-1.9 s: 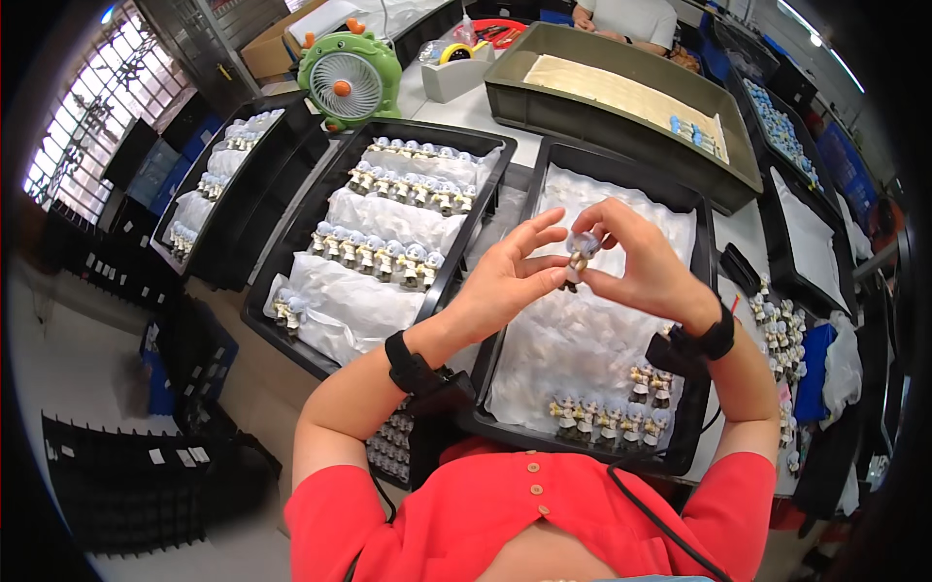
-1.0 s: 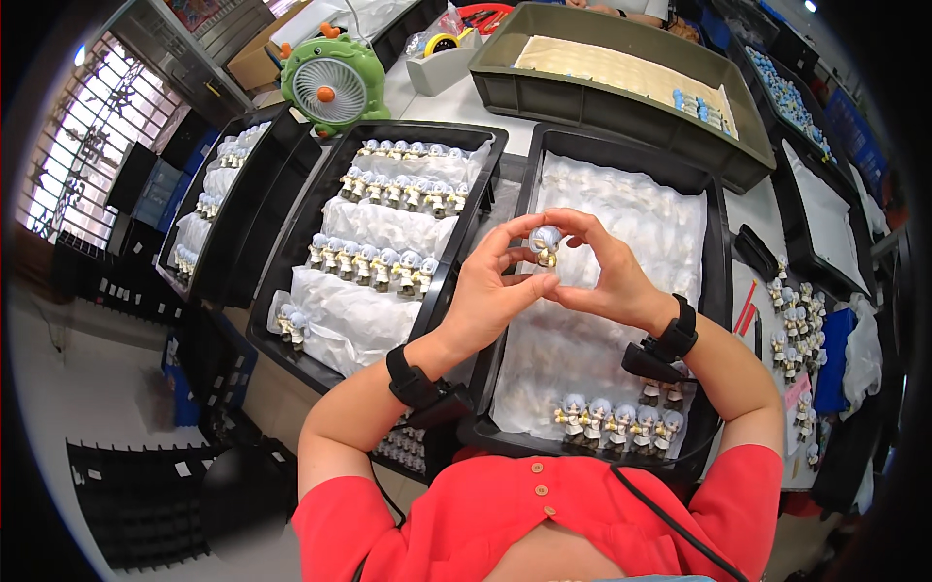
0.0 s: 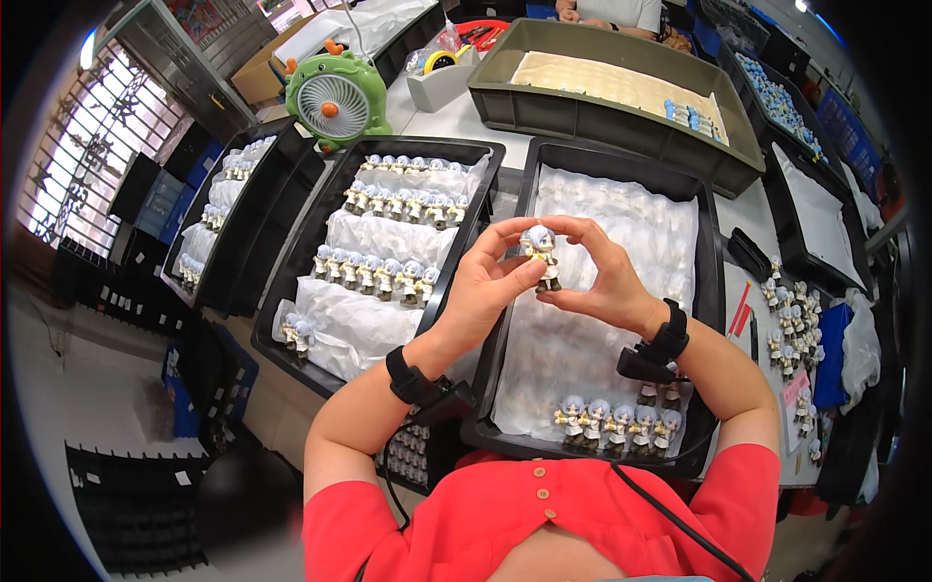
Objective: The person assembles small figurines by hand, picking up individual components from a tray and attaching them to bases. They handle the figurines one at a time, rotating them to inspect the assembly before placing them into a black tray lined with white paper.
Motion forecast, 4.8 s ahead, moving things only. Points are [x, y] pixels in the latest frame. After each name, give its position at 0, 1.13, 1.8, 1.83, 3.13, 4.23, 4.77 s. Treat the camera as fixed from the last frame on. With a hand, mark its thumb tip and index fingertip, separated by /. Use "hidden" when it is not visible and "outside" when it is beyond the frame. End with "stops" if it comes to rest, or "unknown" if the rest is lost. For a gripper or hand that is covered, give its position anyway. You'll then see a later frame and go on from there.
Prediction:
blue-haired figurine: [542, 258] [551, 253] [542, 260] [542, 259] [533, 250] hidden [315, 336]
left hand: [540, 263]/[534, 222] [525, 246]/[536, 224] [544, 264]/[557, 238] [541, 260]/[558, 239] [509, 232]/[541, 233] [336, 332]/[332, 305] [309, 339]/[313, 318]
right hand: [548, 293]/[547, 221] [551, 290]/[564, 203] [544, 297]/[547, 225] [544, 298]/[547, 224] [548, 286]/[560, 254] [560, 257]/[566, 250] [594, 307]/[592, 289]

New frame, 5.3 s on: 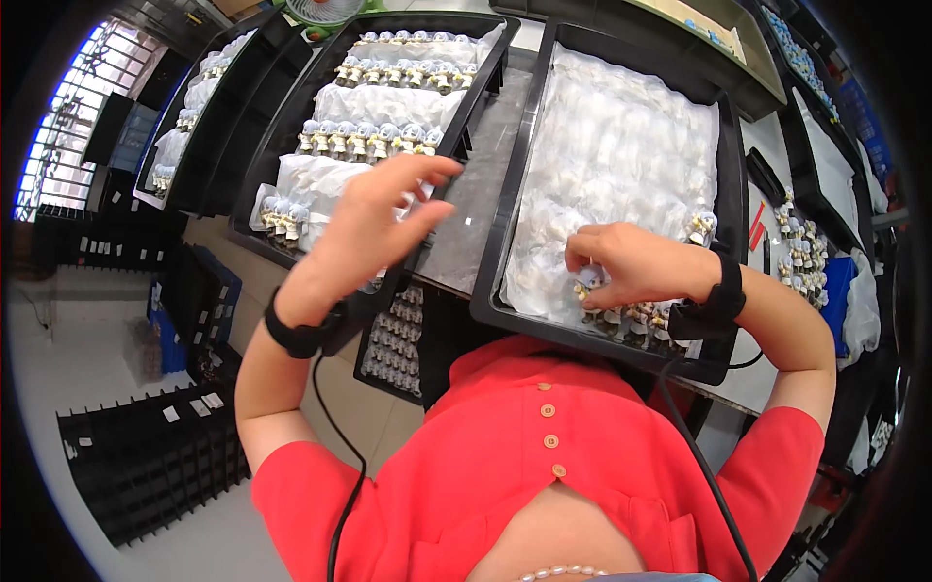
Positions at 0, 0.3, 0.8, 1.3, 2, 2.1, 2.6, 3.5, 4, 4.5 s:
blue-haired figurine: [588, 287] [591, 172] [584, 151] [577, 145] [579, 142] [578, 141] [577, 150] [580, 146] [581, 145] [352, 155]
left hand: [443, 209]/[454, 165] [583, 181]/[586, 146] [569, 134]/[592, 135] [560, 120]/[589, 129] [555, 125]/[567, 112] [556, 127]/[566, 115] [571, 140]/[588, 126] [541, 116]/[586, 128] [564, 138]/[583, 124] [364, 167]/[358, 133]
right hand: [591, 302]/[582, 265] [595, 202]/[590, 141] [590, 196]/[590, 106] [579, 195]/[575, 113] [580, 186]/[589, 101] [579, 188]/[593, 98] [573, 199]/[592, 90] [576, 197]/[577, 113] [580, 200]/[575, 110] [595, 179]/[581, 110]

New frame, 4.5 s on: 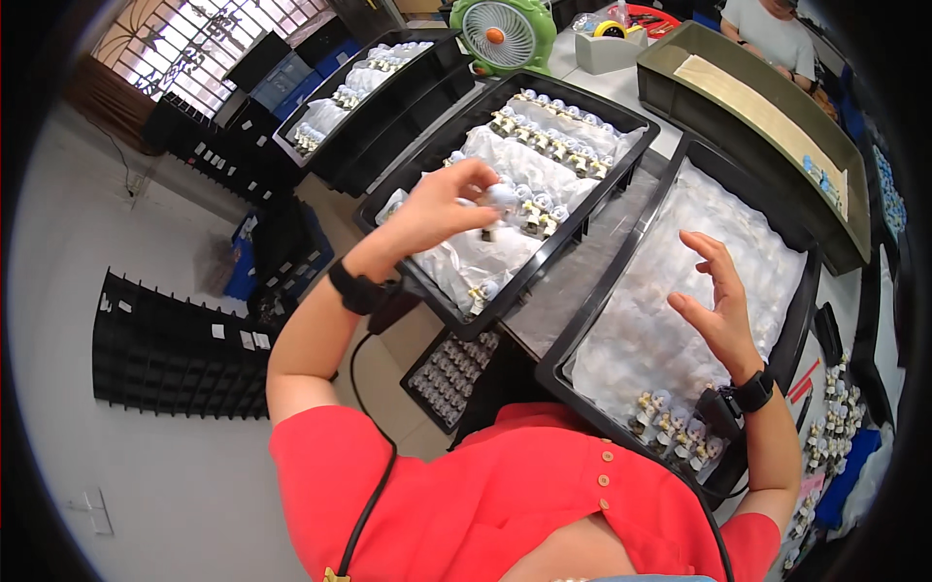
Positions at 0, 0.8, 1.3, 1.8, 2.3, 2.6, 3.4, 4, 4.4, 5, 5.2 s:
blue-haired figurine: [497, 205] [434, 241] stops
blue-haired figurine: [650, 413] [650, 413] [653, 367] [684, 292] [675, 296] [678, 294] [685, 278] [681, 273] [679, 269] [686, 278] [686, 277]
left hand: [502, 218]/[506, 186] [429, 246]/[437, 218] [547, 293]/[568, 257] [683, 282]/[687, 249] [677, 281]/[681, 268] [680, 291]/[687, 254] [673, 272]/[677, 256] [669, 255]/[671, 252] [664, 239]/[684, 261] [675, 249]/[693, 277] [674, 249]/[692, 277]
right hand: [678, 299]/[687, 236] [659, 391]/[658, 362] [669, 373]/[656, 346] [690, 296]/[691, 259] [682, 299]/[679, 259] [689, 301]/[687, 257] [694, 290]/[696, 251] [698, 278]/[692, 241] [703, 275]/[691, 248] [707, 269]/[693, 259] [705, 267]/[691, 257]

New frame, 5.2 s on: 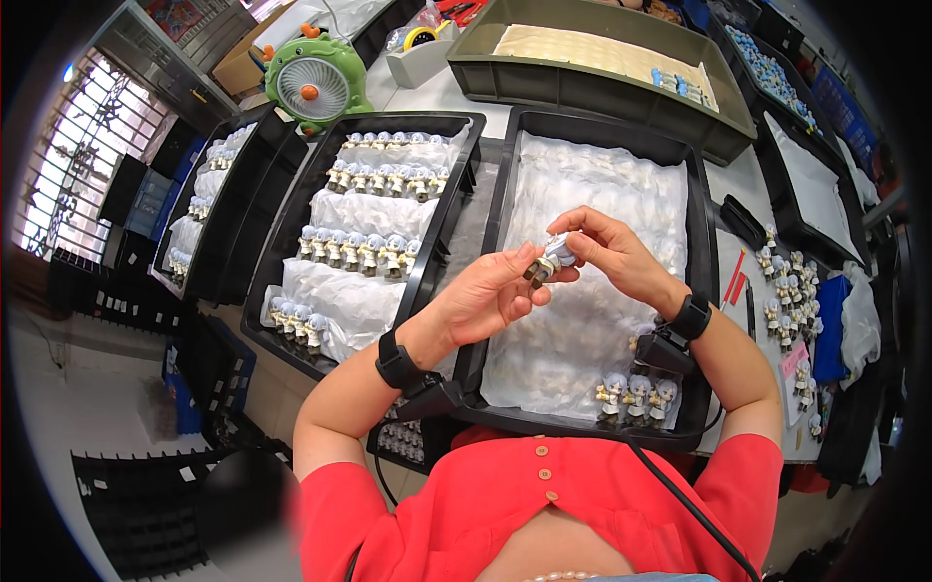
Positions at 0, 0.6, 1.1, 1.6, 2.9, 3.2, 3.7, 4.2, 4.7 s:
blue-haired figurine: [550, 258] [547, 252] [550, 257] [397, 263] [333, 340] stops
blue-haired figurine: [612, 394] [612, 394] [612, 394] [612, 394] [602, 384] [560, 295] [543, 281] [553, 279] [547, 270]
left hand: [527, 237]/[561, 252] [526, 236]/[563, 246] [552, 277]/[558, 230] [415, 285]/[405, 247] [461, 350]/[470, 306] [556, 332]/[555, 241] [548, 265]/[556, 235] [543, 267]/[554, 232] [541, 265]/[543, 223]
right hand: [569, 236]/[552, 232] [571, 236]/[552, 220] [575, 250]/[562, 218] [590, 235]/[578, 216] [620, 384]/[593, 360] [574, 313]/[554, 274] [556, 285]/[544, 253] [560, 272]/[536, 247] [562, 260]/[529, 235]

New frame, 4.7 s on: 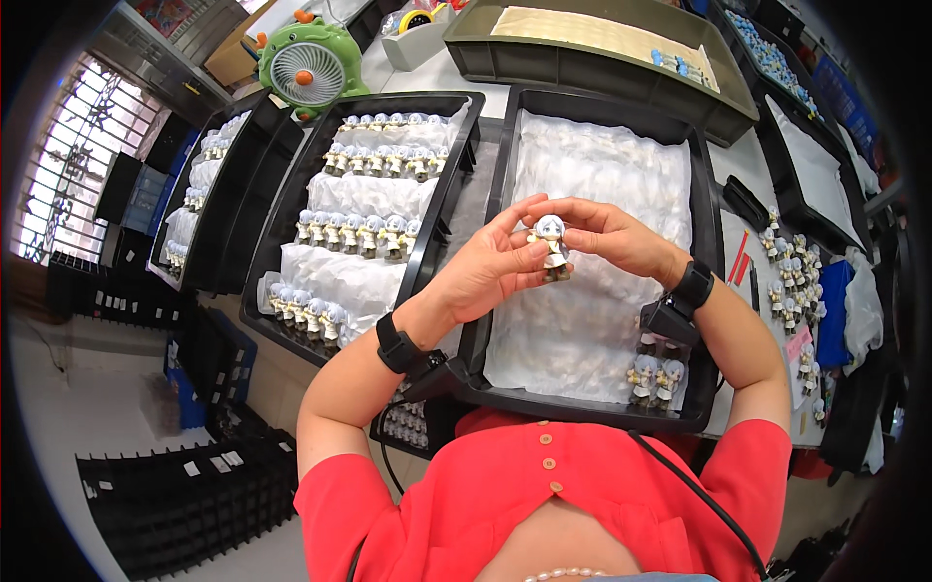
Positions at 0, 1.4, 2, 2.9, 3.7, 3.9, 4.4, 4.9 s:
blue-haired figurine: [552, 247] [550, 224] [557, 240] [342, 288] [342, 315] [342, 322] [342, 336] [342, 336]
left hand: [545, 241]/[546, 201] [516, 214]/[557, 213] [536, 220]/[571, 228] [366, 298]/[358, 267] [367, 333]/[363, 297] [376, 335]/[373, 311] [292, 320]/[267, 321] [287, 322]/[282, 319]
right hand: [567, 237]/[533, 212] [577, 195]/[559, 205] [572, 201]/[548, 216] [570, 232]/[548, 223] [567, 244]/[549, 236] [563, 250]/[545, 240] [564, 216]/[548, 209] [465, 295]/[463, 279]

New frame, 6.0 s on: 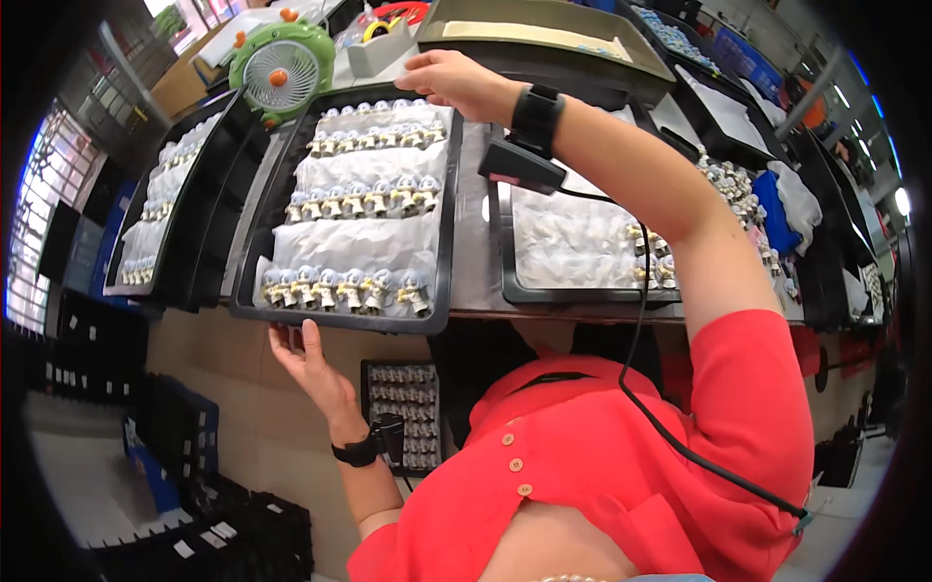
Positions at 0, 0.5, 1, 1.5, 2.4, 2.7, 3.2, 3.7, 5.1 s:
black paper-lined tray of figurines: [357, 207] [354, 217] [352, 230] [220, 276] [141, 215] [134, 205] [133, 191] [135, 189] [182, 121]
left hand: [303, 326]/[279, 316] [299, 305]/[267, 316] [284, 328]/[265, 322] [131, 426]/[119, 406] [90, 297]/[96, 297] [120, 290]/[109, 282] [107, 272]/[101, 262] [110, 266]/[108, 267] [722, 289]/[728, 291]
right hand: [391, 85]/[398, 72] [419, 122]/[448, 90] [444, 136]/[443, 130] [357, 95]/[349, 94] [184, 141]/[204, 137] [170, 139]/[188, 132] [167, 139]/[177, 132] [172, 135]/[186, 137] outside

